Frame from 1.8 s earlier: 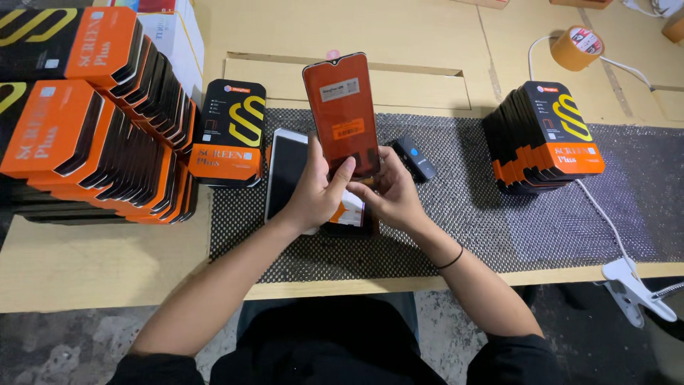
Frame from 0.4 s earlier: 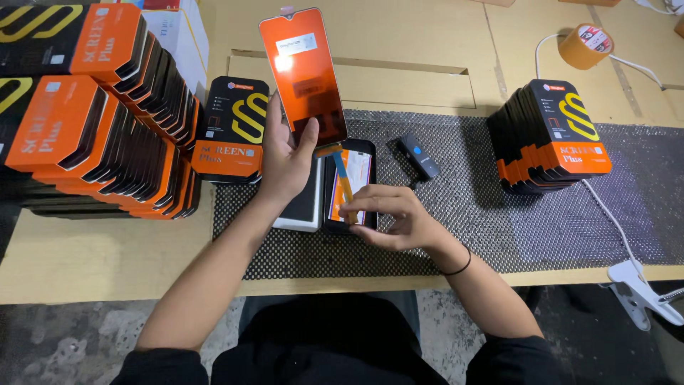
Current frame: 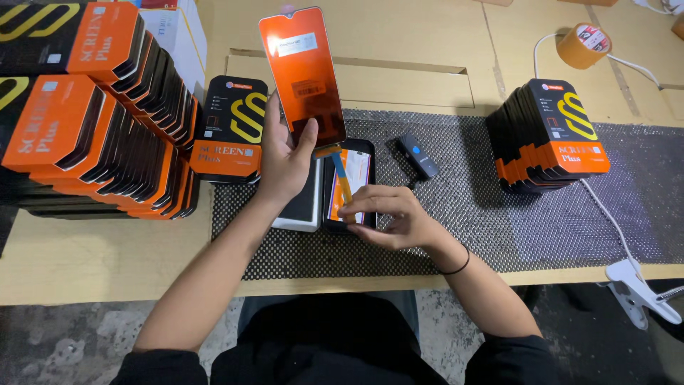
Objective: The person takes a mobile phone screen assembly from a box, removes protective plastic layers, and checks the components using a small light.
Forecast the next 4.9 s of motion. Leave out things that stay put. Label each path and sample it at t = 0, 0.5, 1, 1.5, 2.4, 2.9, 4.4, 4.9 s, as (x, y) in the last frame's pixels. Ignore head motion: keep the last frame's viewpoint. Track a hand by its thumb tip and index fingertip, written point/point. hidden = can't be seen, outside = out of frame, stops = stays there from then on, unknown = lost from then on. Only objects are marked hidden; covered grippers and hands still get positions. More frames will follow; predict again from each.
phone screen assembly with orange back: (303, 80) (328, 98) (330, 103) (338, 106) (344, 112) (340, 110) (385, 152) (392, 164)
small black handheld scanner: (417, 157) (405, 158) (414, 155) (398, 148) (388, 184) (391, 185) hidden hidden
left hand: (317, 120)/(296, 81) (330, 136)/(321, 103) (333, 139)/(322, 108) (335, 140)/(324, 113) (337, 147)/(328, 123) (333, 145)/(325, 118) (368, 190)/(374, 137) (359, 191)/(386, 162)
right hand: (347, 225)/(337, 212) (387, 153)/(394, 144) (406, 161)/(405, 152) (385, 158)/(388, 135) (374, 190)/(381, 181) (375, 191)/(384, 182) (418, 160)/(403, 125) (411, 153)/(413, 130)

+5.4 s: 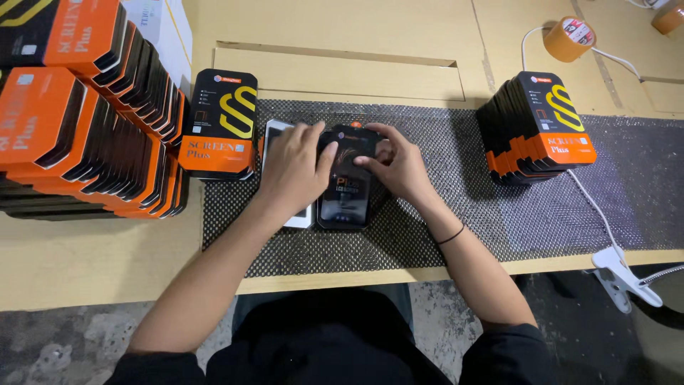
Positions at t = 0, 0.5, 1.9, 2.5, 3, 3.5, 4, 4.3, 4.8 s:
black screen box with yellow logo: (342, 185) (338, 183) (377, 128) (382, 120) (376, 126) (364, 132) (227, 109) (226, 107) (222, 116)
black screen box with yellow logo: (556, 117) (556, 117) (556, 117) (556, 117) (556, 117) (556, 117) (556, 117) (556, 117) (573, 115)
orange box end sleeve: hidden hidden (287, 163) (329, 153) (331, 158) (335, 165) (213, 146) stops
orange box end sleeve: (568, 148) (568, 148) (568, 148) (568, 148) (568, 148) (568, 148) (568, 148) (568, 148) (596, 149)
left hand: (337, 144)/(323, 125) (309, 118)/(299, 100) (323, 202)/(300, 126) (355, 176)/(325, 102) (350, 181)/(350, 115) (358, 179)/(352, 115) (262, 127)/(221, 102) (256, 132)/(218, 107) (320, 128)/(290, 104)
right hand: (357, 162)/(369, 126) (349, 174)/(354, 144) (390, 145)/(436, 98) (394, 138)/(448, 105) (382, 148)/(436, 103) (374, 150)/(424, 98) (403, 130)/(422, 94) (422, 118)/(439, 90) (532, 125)/(558, 103)

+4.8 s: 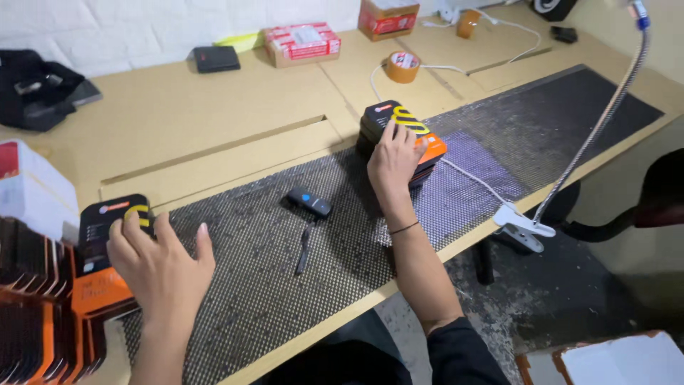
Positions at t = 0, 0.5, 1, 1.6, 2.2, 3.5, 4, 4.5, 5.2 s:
black screen box with yellow logo: (403, 130) (341, 125) (229, 213) (239, 220) (287, 171) (234, 240) (239, 239) (239, 257) (247, 249)
orange box end sleeve: (427, 149) (381, 138) (246, 227) (200, 276) (192, 270) (100, 251) stops
left hand: (199, 226)/(162, 219) (232, 230)/(218, 208) (218, 235)/(206, 211) (252, 243)/(197, 203) (253, 273)/(218, 212) (295, 274)/(263, 232) (283, 268)/(254, 229) (214, 253)/(201, 240) (270, 287)/(225, 226)
right hand: (385, 147)/(393, 124) (337, 146)/(332, 125) (241, 251)/(232, 231) (263, 219)/(266, 216) (307, 159)/(303, 164) (244, 245)/(248, 202) (259, 223)/(248, 219) (268, 225)/(262, 212) (259, 233)/(257, 205)

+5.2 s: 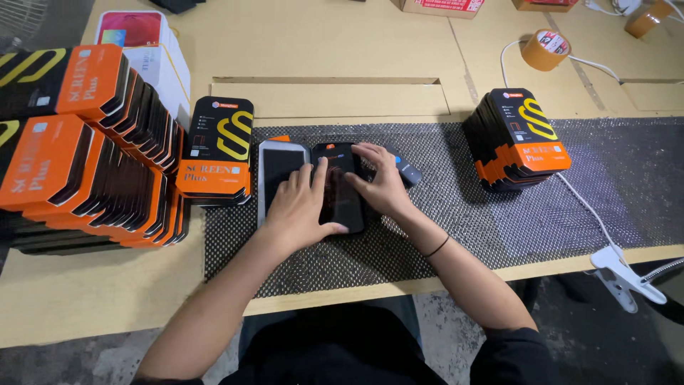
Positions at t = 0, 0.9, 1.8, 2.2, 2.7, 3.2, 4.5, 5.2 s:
black screen box with yellow logo: (336, 189) (341, 207) stops
phone screen assembly with orange back: (339, 188) (317, 169) (329, 145) (346, 131) (343, 129) (334, 140) (349, 132) (329, 153)
clear printed protective film: (339, 188) (317, 169) (327, 164) (322, 166) (347, 199) (365, 234) (360, 203) (334, 171)
left hand: (345, 233)/(322, 159) (297, 145)/(299, 125) (331, 174)/(335, 170) (282, 161)/(288, 155) (367, 229)/(372, 235) (397, 283)/(407, 277) (348, 185)/(343, 167) (344, 169)/(341, 164)
right hand: (346, 178)/(352, 149) (328, 219)/(324, 200) (332, 201)/(336, 205) (340, 185)/(342, 186) (349, 181)/(340, 173) (343, 196)/(332, 187) (354, 182)/(348, 179) (339, 203)/(337, 212)

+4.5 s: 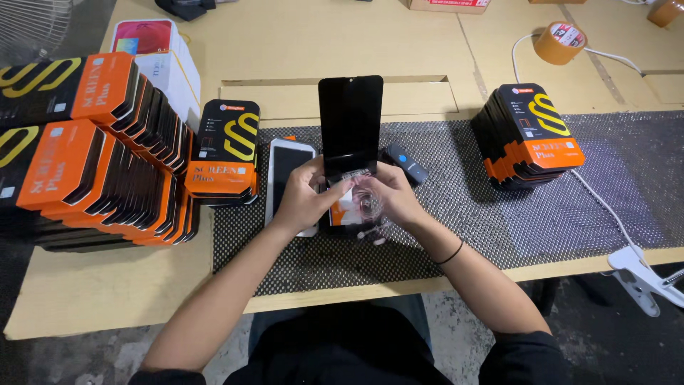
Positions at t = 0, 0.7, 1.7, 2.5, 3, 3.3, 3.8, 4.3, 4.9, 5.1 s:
phone screen assembly with orange back: (349, 130) (329, 151) (332, 149) (326, 156) (337, 137) (319, 131) (310, 123) (325, 125) (325, 130) (325, 130)
clear printed protective film: (361, 201) (333, 169) (332, 149) (326, 156) hidden hidden hidden hidden hidden hidden
left hand: (350, 184)/(345, 166) (343, 166)/(341, 162) (332, 159)/(325, 159) (305, 151)/(309, 174) (361, 202)/(335, 145) (323, 172)/(323, 146) (329, 171)/(288, 112) (337, 181)/(302, 119) (332, 176)/(311, 123) (336, 177)/(314, 129)
right hand: (357, 181)/(351, 178) (341, 202)/(340, 210) (343, 198)/(342, 208) (340, 202)/(340, 211) (351, 187)/(351, 174) (337, 193)/(341, 153) (357, 178)/(351, 155) (343, 195)/(344, 194) (349, 194)/(346, 204) (343, 195)/(347, 203)

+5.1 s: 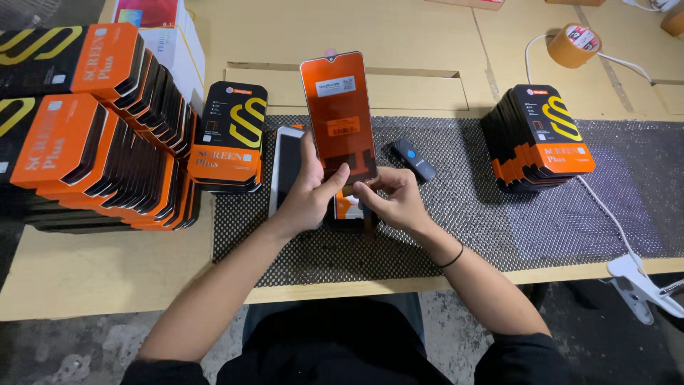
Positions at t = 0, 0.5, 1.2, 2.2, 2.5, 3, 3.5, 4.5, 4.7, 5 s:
small black handheld scanner: (413, 159) (413, 159) (413, 159) (413, 159) (413, 159) (405, 159) (396, 160) (402, 190) (399, 172) (403, 146)
phone screen assembly with orange back: (340, 119) (334, 107) (292, 83) (305, 90) (308, 96) (323, 107) (328, 111) (334, 119) (328, 115) (317, 111)
left hand: (349, 168)/(329, 117) (341, 155)/(315, 100) (309, 129)/(268, 81) (320, 137)/(290, 87) (320, 141)/(294, 95) (330, 155)/(308, 110) (333, 156)/(316, 115) (331, 159)/(320, 125) (333, 156)/(318, 123) (334, 164)/(311, 123)
right hand: (354, 187)/(357, 196) (352, 187)/(354, 182) (344, 230)/(340, 220) (353, 247)/(345, 240) (375, 171)/(370, 169) (400, 170)/(400, 155) (383, 169)/(384, 149) (377, 197)/(375, 190) (374, 177)/(375, 169) (401, 161)/(408, 155)

